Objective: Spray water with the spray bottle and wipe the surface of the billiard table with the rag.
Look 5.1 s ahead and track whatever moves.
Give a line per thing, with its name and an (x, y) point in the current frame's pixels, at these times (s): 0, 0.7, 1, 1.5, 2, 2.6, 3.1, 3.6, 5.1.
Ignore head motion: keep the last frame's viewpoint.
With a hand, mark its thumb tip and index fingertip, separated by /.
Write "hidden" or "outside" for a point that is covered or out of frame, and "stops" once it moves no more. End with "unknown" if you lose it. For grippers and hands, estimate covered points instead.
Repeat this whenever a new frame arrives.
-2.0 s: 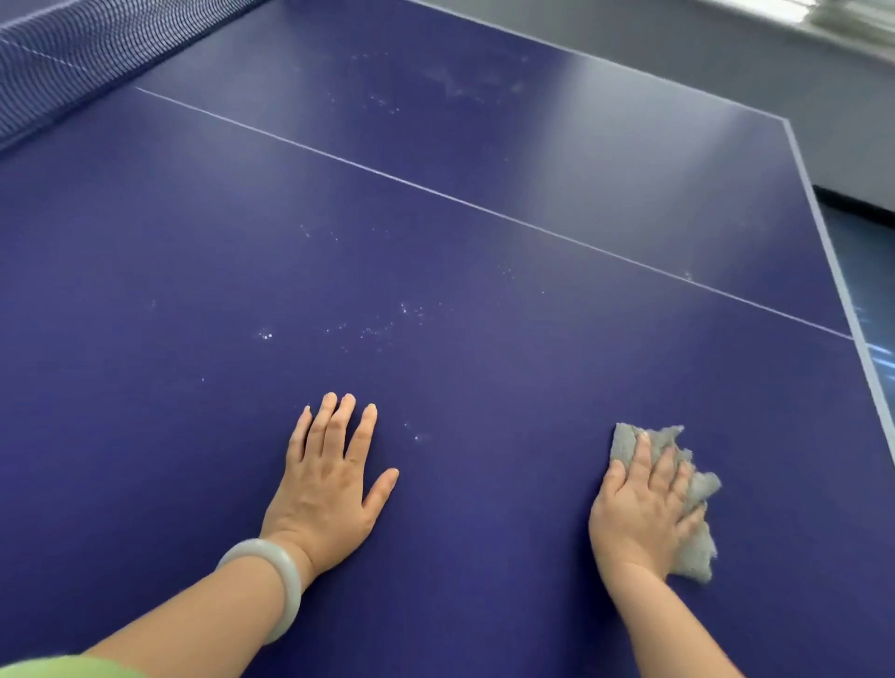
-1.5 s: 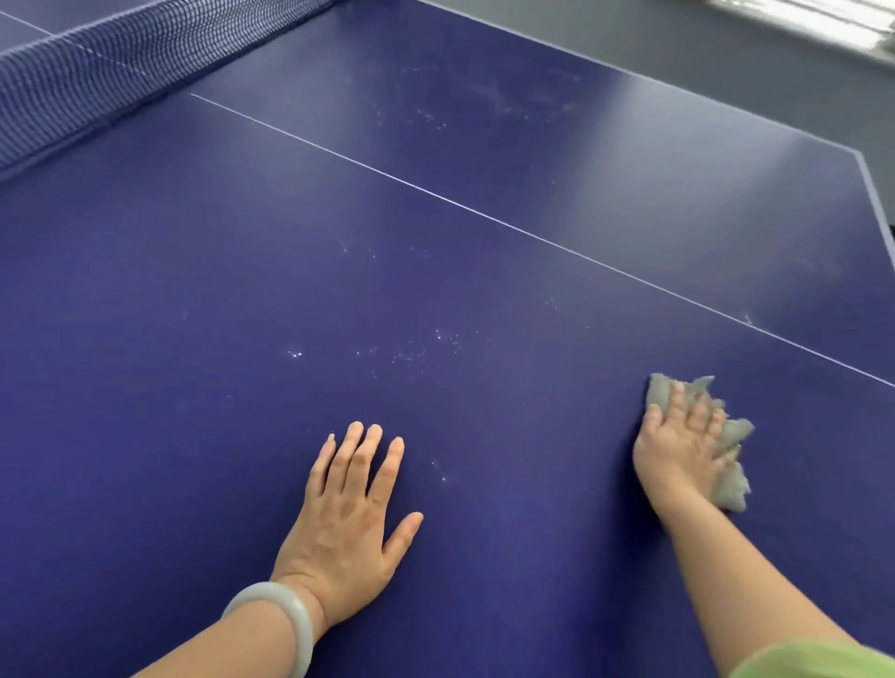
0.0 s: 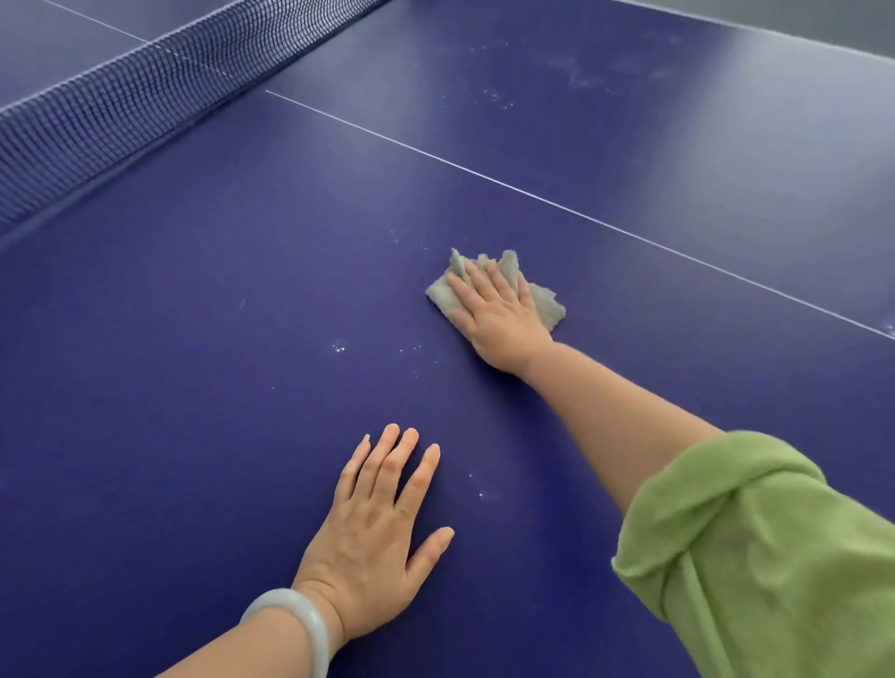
grey rag: (495, 295) (489, 351) (658, 503) (565, 486) (412, 426) (417, 369) (300, 359) (384, 452) (502, 318)
left hand: (443, 529)/(425, 456) (443, 525)/(427, 450) (442, 530)/(426, 458) (320, 507)/(321, 434) (245, 487)/(233, 430) (246, 488)/(232, 430) (245, 492)/(234, 434) (243, 492)/(231, 433) (197, 312)/(173, 284)
right hand: (454, 307)/(451, 275) (448, 360)/(447, 319) (611, 483)/(640, 439) (525, 466)/(556, 422) (383, 432)/(390, 378) (385, 372)/(399, 325) (260, 374)/(262, 327) (348, 434)/(391, 391) (469, 299)/(499, 272)

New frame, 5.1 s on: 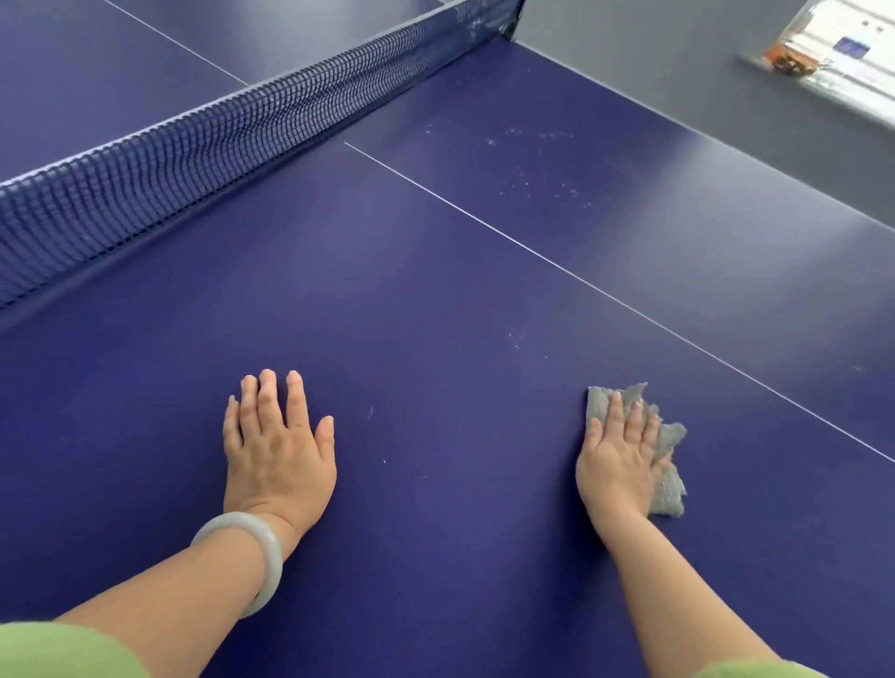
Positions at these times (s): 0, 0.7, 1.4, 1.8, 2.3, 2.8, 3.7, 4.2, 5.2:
grey rag: (636, 446) (582, 311) (537, 345) (558, 445) (464, 498) (458, 461) (255, 575) (171, 534) outside
left hand: (320, 421)/(283, 381) (320, 418)/(282, 385) (323, 413)/(286, 373) (324, 415)/(286, 370) (301, 424)/(289, 374) (188, 466)/(162, 390) (182, 471)/(180, 394) (2, 591)/outside (18, 602)/outside
right hand: (601, 422)/(624, 394) (550, 300)/(567, 279) (505, 330)/(524, 303) (524, 428)/(550, 394) (427, 479)/(459, 435) (422, 424)/(461, 402) (202, 605)/(213, 528) (116, 544)/(139, 472) outside/(306, 652)

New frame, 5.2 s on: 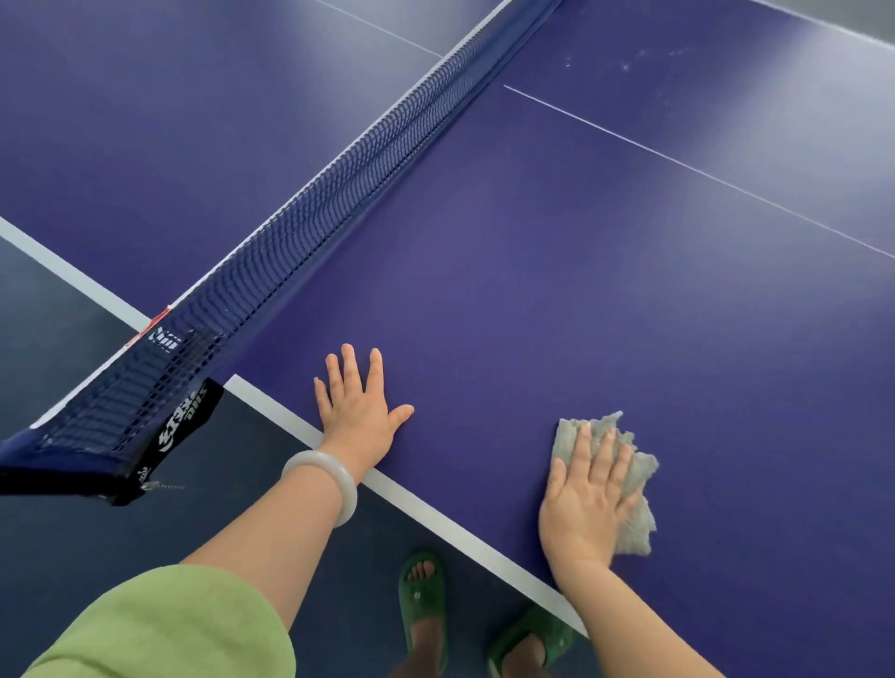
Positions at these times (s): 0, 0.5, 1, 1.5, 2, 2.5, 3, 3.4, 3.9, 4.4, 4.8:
grey rag: (606, 479) (802, 618) (784, 636) (771, 660) outside outside outside outside outside outside outside
left hand: (407, 404)/(370, 350) (556, 500)/(522, 408) (563, 500)/(529, 408) (681, 594)/(667, 491) (694, 624)/(673, 493) (858, 669)/(839, 577) outside outside outside outside outside
right hand: (565, 461)/(596, 426) (763, 580)/(792, 556) (742, 626)/(753, 576) (723, 652)/(734, 597) (773, 672)/(798, 622) outside outside outside outside outside outside

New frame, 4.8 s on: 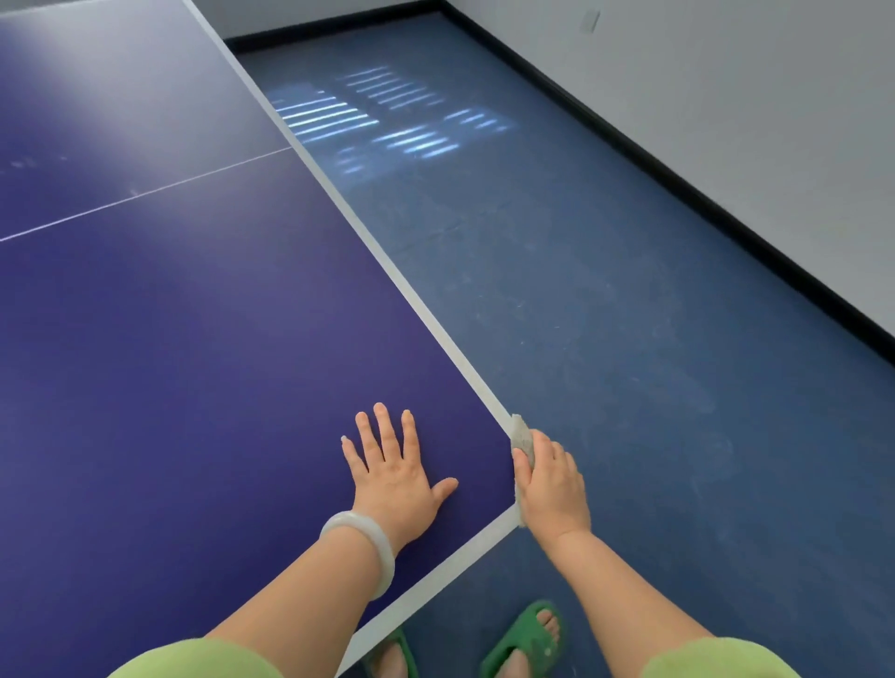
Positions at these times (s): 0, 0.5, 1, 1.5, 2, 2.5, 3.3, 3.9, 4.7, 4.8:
grey rag: (523, 450) (598, 407) (617, 285) (539, 128) (453, 61) (326, 61) (253, 131) (153, 180) (148, 166) (152, 173)
left hand: (453, 468)/(400, 407) (506, 422)/(467, 394) (544, 270)/(504, 261) (465, 148)/(432, 143) (405, 90)/(370, 92) (298, 127)/(264, 143) (256, 199)/(227, 218) (243, 201)/(228, 235) stops
right hand: (520, 451)/(530, 436) (592, 376)/(596, 404) (600, 271)/(608, 277) (523, 115)/(529, 122) (438, 51)/(441, 59) (312, 56)/(310, 63) (276, 131)/(260, 151) (175, 190)/(138, 202) (163, 181)/(121, 187) (166, 188)/(125, 197)

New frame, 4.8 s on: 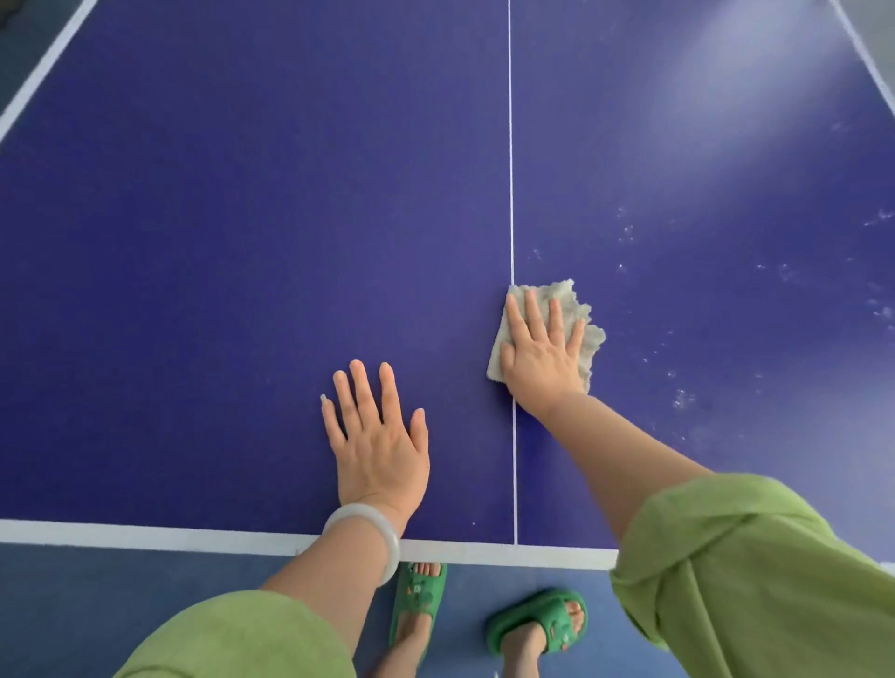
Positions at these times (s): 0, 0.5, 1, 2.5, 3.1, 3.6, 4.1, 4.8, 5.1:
grey rag: (545, 337) (561, 461) (557, 459) (841, 442) (765, 363) (673, 326) (530, 266) (678, 411) (803, 484)
left hand: (413, 412)/(378, 370) (413, 412)/(378, 369) (411, 414)/(377, 371) (543, 414)/(493, 381) (545, 408)/(493, 377) (546, 405)/(493, 374) (542, 405)/(492, 376) (541, 415)/(490, 384) (542, 417)/(494, 383)
right hand: (512, 341)/(513, 298) (523, 453)/(542, 405) (518, 449)/(536, 401) (806, 430)/(825, 389) (733, 351)/(754, 312) (639, 322)/(649, 281) (501, 281)/(488, 242) (644, 403)/(664, 361) (762, 478)/(775, 432)

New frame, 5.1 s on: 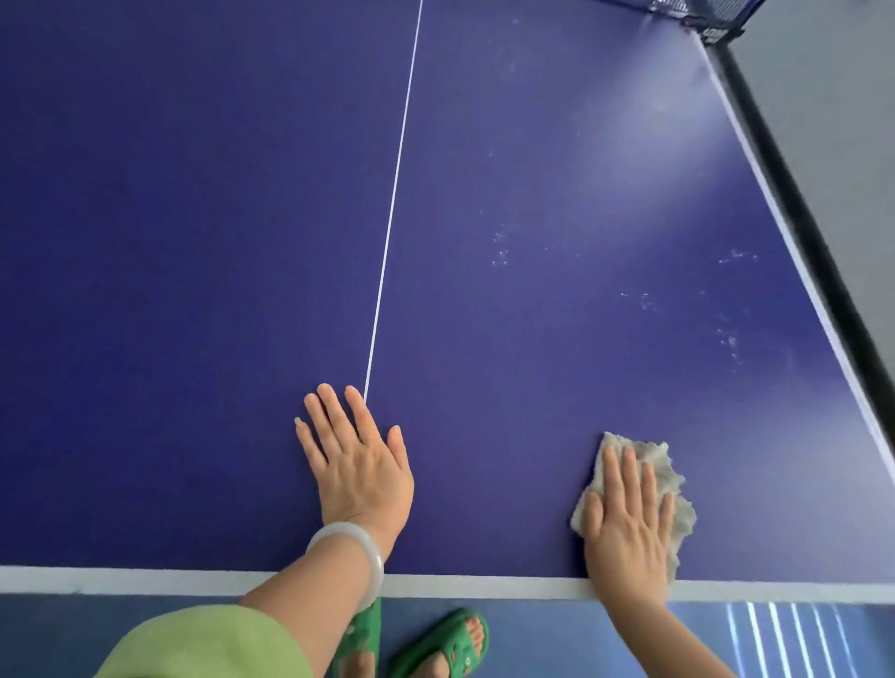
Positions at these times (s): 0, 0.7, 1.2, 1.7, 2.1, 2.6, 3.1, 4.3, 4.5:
grey rag: (635, 502) (597, 522) (733, 527) (693, 485) (755, 429) (815, 489) (812, 547) (873, 433) (848, 416)
left hand: (390, 434)/(346, 399) (502, 456)/(488, 406) (595, 481)/(548, 440) (598, 478)/(550, 437) (596, 476)/(550, 434) (589, 477)/(548, 437) (601, 470)/(572, 430) (689, 463)/(633, 424) (689, 463)/(631, 425)
right hand: (601, 496)/(617, 451) (556, 540)/(556, 483) (697, 541)/(688, 489) (657, 500)/(650, 451) (725, 413)/(745, 383) (784, 472)/(808, 441) (775, 559)/(762, 506) (842, 427)/(847, 392) (817, 407)/(824, 374)

